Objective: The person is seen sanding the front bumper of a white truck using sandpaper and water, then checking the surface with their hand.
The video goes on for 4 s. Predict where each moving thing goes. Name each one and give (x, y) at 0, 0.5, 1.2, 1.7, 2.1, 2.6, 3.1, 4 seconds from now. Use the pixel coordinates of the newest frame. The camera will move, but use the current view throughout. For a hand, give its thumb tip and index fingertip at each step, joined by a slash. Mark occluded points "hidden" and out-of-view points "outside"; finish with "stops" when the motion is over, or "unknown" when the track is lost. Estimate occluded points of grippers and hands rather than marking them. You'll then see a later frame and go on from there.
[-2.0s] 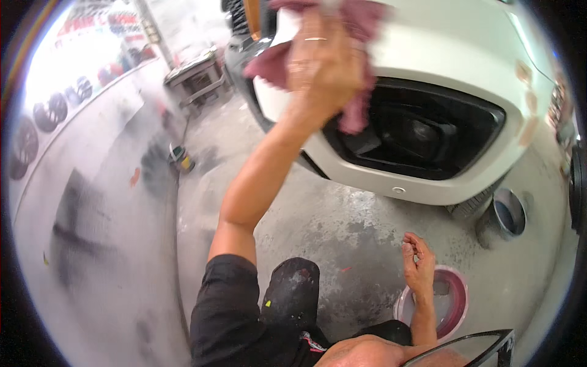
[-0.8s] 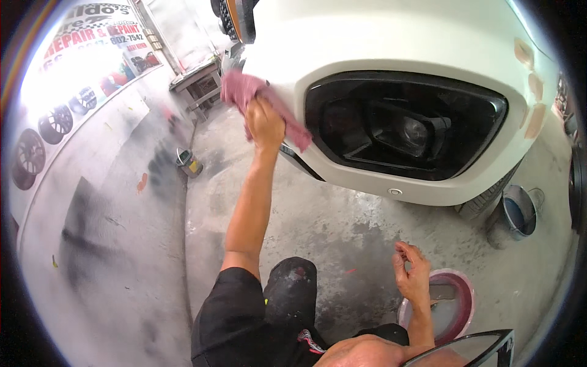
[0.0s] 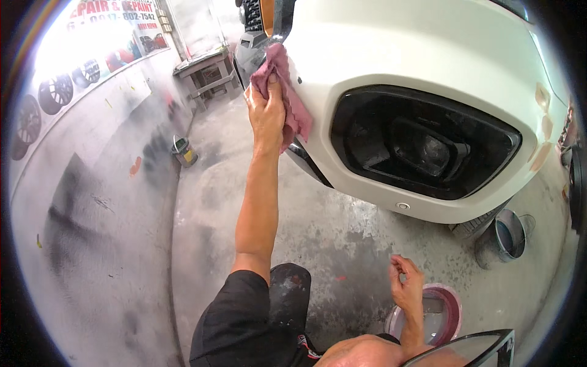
pink cloth: (283, 94) (286, 105) (280, 96) (294, 93) (271, 120) (245, 142) (255, 142) (235, 142)
black sandpaper-wrapped sanding block: hidden hidden hidden hidden hidden (411, 315) (399, 342) (343, 92)
left hand: (275, 79)/(260, 77) (286, 96)/(270, 76) (266, 82)/(264, 69) (279, 79)/(260, 69) (259, 109)/(255, 101) (231, 115)/(239, 108) (229, 126)/(236, 119) (213, 130)/(218, 122)
right hand: (392, 267)/(394, 257) (387, 265)/(389, 256) (391, 270)/(393, 261) (420, 275)/(422, 267) (433, 290)/(436, 287) (406, 323)/(423, 310) (398, 336)/(399, 337) (359, 114)/(329, 91)

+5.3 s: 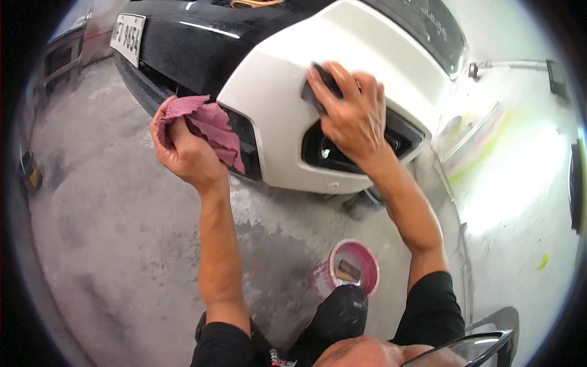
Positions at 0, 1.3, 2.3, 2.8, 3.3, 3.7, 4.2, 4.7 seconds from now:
pink cloth: (205, 127) (212, 128) (225, 124) (237, 124) (243, 126) (235, 123) (234, 125) (230, 121)
black sandpaper-wrapped sanding block: (321, 86) (308, 86) (306, 72) (324, 86) (325, 84) (310, 71) (291, 69) (326, 90)
left hand: (176, 109)/(176, 96) (186, 108)/(186, 96) (212, 107)/(212, 93) (223, 108)/(227, 91) (230, 112)/(235, 96) (218, 110)/(221, 95) stops
right hand: (325, 98)/(312, 71) (320, 90)/(302, 68) (318, 87)/(303, 63) (325, 92)/(307, 71) (328, 93)/(312, 72) (319, 84)/(300, 64) (314, 83)/(290, 61) (327, 99)/(307, 73)

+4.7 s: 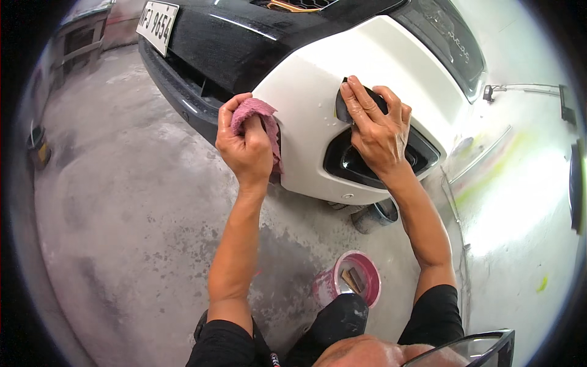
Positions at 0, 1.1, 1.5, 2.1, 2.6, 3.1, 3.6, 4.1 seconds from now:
pink cloth: (259, 121) (255, 120) (249, 121) (245, 120) (267, 123) (251, 126) (249, 122) (278, 124)
black sandpaper-wrapped sanding block: (356, 101) (303, 72) (316, 71) (337, 83) (313, 68) (296, 69) (301, 68) (360, 100)
left hand: (252, 109)/(252, 97) (244, 109)/(246, 95) (233, 106)/(234, 93) (232, 103)/(233, 90) (252, 108)/(254, 97) (233, 110)/(236, 101) (236, 110)/(238, 98) (252, 104)/(257, 88)
right hand: (355, 110)/(339, 83) (315, 88)/(303, 62) (318, 81)/(306, 57) (328, 85)/(320, 65) (318, 80)/(305, 59) (315, 82)/(295, 58) (315, 80)/(302, 59) (358, 112)/(349, 87)

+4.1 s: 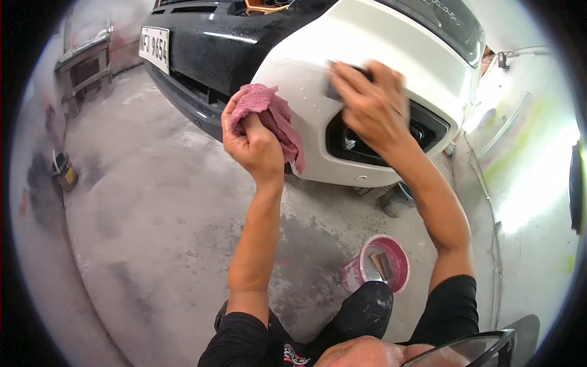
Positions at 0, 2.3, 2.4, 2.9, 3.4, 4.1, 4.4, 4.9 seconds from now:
pink cloth: (270, 117) (243, 151) (245, 152) (236, 146) (234, 151) (225, 150) (220, 149) (224, 156)
black sandpaper-wrapped sanding block: (347, 82) (313, 45) (328, 51) (320, 44) (356, 72) (346, 66) (327, 57) (317, 56)
left hand: (243, 103)/(245, 89) (235, 145)/(230, 113) (237, 145)/(231, 114) (237, 145)/(231, 110) (226, 147)/(219, 114) (222, 142)/(215, 112) (216, 143)/(206, 111) (219, 152)/(209, 116)
right hand: (347, 94)/(332, 71) (311, 56)/(319, 42) (308, 56)/(316, 41) (304, 49)/(316, 34) (332, 70)/(345, 59) (318, 65)/(342, 59) (302, 55)/(321, 45) (295, 58)/(315, 49)

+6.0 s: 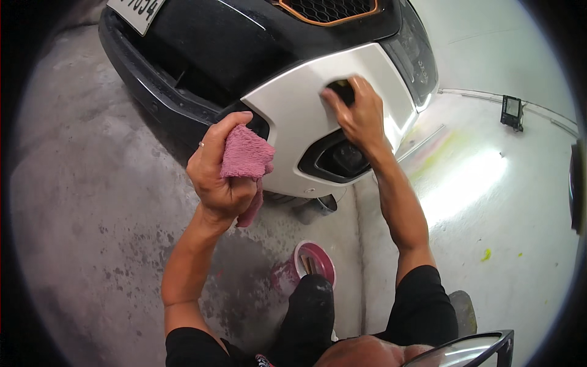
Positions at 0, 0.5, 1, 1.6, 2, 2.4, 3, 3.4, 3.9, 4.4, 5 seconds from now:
pink cloth: (247, 159) (242, 158) (251, 158) (260, 165) (253, 160) (256, 161) (257, 164) (265, 161) (260, 169) (259, 172) (278, 175)
black sandpaper-wrapped sanding block: (340, 93) (319, 61) (363, 101) (348, 85) (365, 95) (357, 88) (354, 95) (344, 77) (339, 75) (328, 61) (331, 62)
left hand: (241, 154)/(246, 112) (241, 153)/(244, 112) (237, 153)/(247, 113) (251, 156)/(260, 119) (245, 152)/(252, 114) (245, 155)/(252, 114) (248, 154)/(257, 118) (260, 153)/(270, 117) (251, 159)/(262, 123) (258, 164)/(257, 127) (273, 170)/(281, 135)
right hand: (319, 93)/(337, 84) (301, 59)/(318, 52) (336, 93)/(350, 86) (328, 85)/(344, 79) (341, 86)/(351, 80) (330, 77)/(341, 70) (330, 89)/(343, 85) (325, 75)/(338, 74) (316, 74)/(330, 68) (311, 61)/(324, 54) (312, 64)/(325, 57)

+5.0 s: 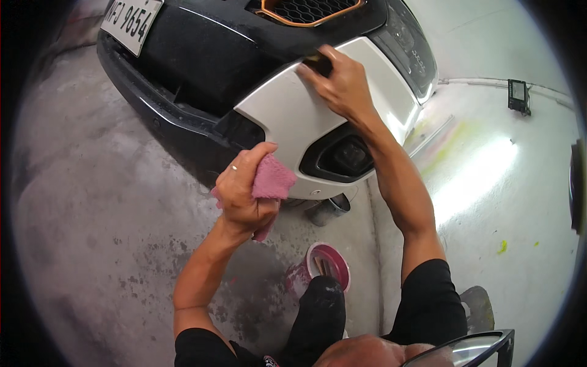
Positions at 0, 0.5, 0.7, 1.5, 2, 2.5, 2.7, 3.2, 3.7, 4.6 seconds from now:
pink cloth: (271, 182) (268, 182) (277, 183) (285, 185) (271, 176) (261, 83) (294, 84) (327, 113) (241, 125) (254, 154)
black sandpaper-wrapped sanding block: (317, 64) (309, 62) (310, 64) (318, 70) (327, 81) (365, 209) (340, 236) (309, 260) (324, 238) (332, 92)
left hand: (267, 176)/(270, 142) (269, 178)/(270, 143) (275, 182)/(278, 148) (291, 184)/(290, 152) (271, 171)/(267, 141) (305, 72)/(288, 40) (331, 96)/(324, 75) (338, 114)/(356, 90) (241, 112)/(225, 82) (244, 152)/(247, 125)
right hand: (299, 69)/(311, 59) (295, 66)/(309, 53) (292, 67)/(302, 59) (297, 70)/(311, 64) (304, 78)/(317, 68) (353, 208)/(358, 210) (331, 234)/(332, 234) (302, 261)/(305, 256) (316, 238)/(317, 234) (320, 95)/(332, 85)

